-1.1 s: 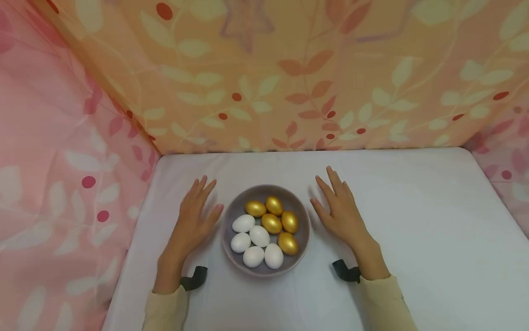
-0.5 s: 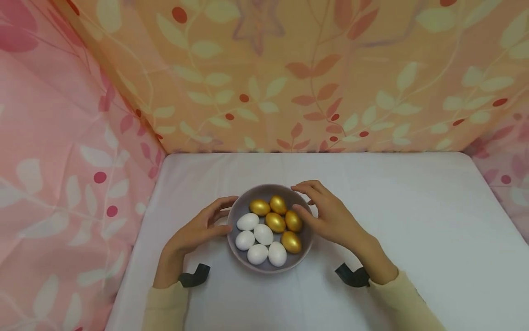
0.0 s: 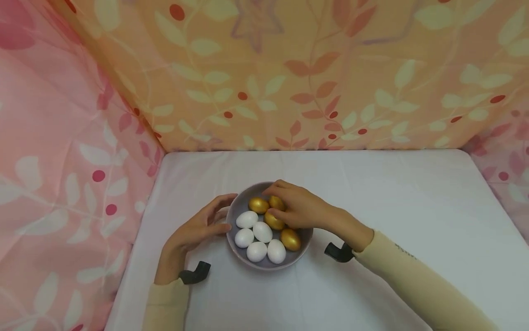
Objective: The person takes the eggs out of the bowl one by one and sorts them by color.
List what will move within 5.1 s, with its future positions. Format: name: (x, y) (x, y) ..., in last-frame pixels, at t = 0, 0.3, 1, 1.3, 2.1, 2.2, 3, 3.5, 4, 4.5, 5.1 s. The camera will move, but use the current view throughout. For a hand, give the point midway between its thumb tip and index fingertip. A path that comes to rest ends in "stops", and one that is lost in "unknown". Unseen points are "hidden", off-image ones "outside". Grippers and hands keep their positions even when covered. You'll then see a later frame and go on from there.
golden egg: (259, 205) (259, 205) (256, 208) (256, 207) (294, 189) (301, 188) (327, 192) stops
right hand: (265, 207) (253, 209) (251, 213) (251, 211) (289, 192) (297, 191) (325, 192) (327, 196) (326, 195) stops

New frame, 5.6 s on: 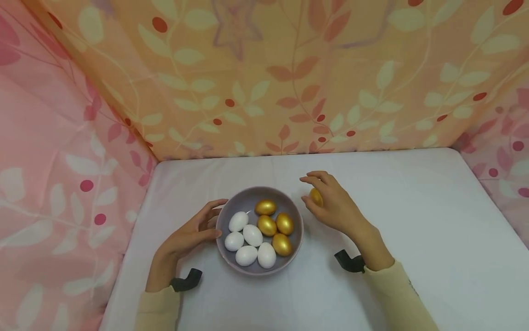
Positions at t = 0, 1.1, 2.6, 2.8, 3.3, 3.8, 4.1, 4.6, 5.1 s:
golden egg: (265, 208) (263, 209) (260, 205) (264, 203) (278, 200) (307, 191) (316, 189) (329, 186) (333, 190)
right hand: (302, 191) (252, 214) (258, 210) (261, 209) (274, 203) (305, 191) (314, 188) (327, 186) (332, 189)

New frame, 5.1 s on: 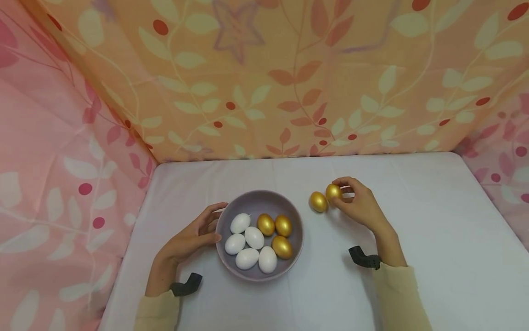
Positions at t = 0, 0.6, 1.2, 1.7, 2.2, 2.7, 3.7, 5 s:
right hand: (333, 193) (332, 196) (333, 195) (338, 189) (326, 185) (295, 191) (264, 224) (252, 224)

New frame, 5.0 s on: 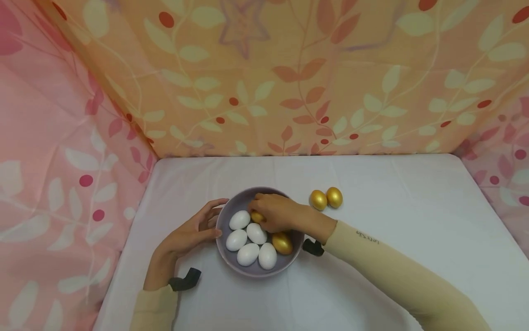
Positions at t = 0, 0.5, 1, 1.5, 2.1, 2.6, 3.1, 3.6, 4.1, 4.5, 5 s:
golden egg: (259, 216) (260, 212) (266, 207) (288, 193) (307, 195) (319, 197) (343, 189) (352, 190) stops
right hand: (253, 220) (256, 216) (262, 210) (285, 196) (303, 197) (319, 198) (341, 189) (350, 188) (350, 192) (349, 192) (352, 188)

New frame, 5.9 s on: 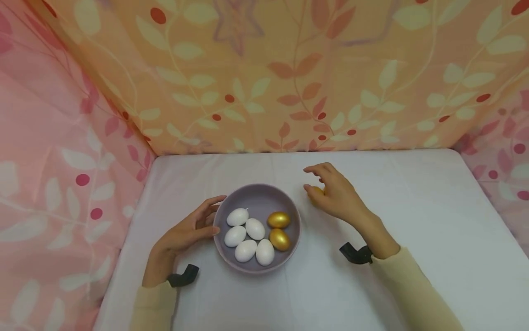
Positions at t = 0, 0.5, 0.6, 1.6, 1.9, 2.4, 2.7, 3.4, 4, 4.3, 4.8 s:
golden egg: (279, 221) (279, 221) (279, 221) (275, 219) (273, 219) (270, 220) (270, 219) (275, 206) (296, 196) (310, 192) (334, 182)
right hand: (305, 180) (273, 194) (270, 196) (269, 223) (273, 224) (270, 224) (269, 223) (270, 210) (295, 199) (310, 194) (335, 183)

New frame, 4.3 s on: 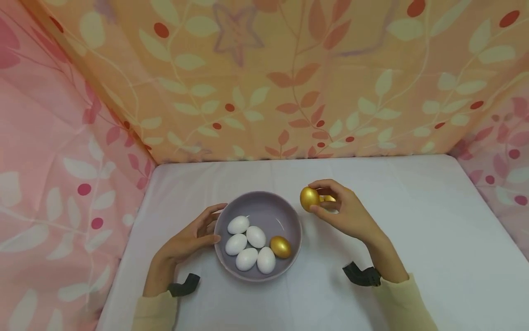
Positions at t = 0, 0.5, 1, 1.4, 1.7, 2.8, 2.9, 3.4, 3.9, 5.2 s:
golden egg: (310, 199) (334, 188) (350, 185) (360, 187) (362, 188) (362, 193) stops
right hand: (310, 200) (334, 189) (350, 184) (359, 184) (362, 186) (361, 191) (362, 190) (363, 189) (344, 190) (266, 232)

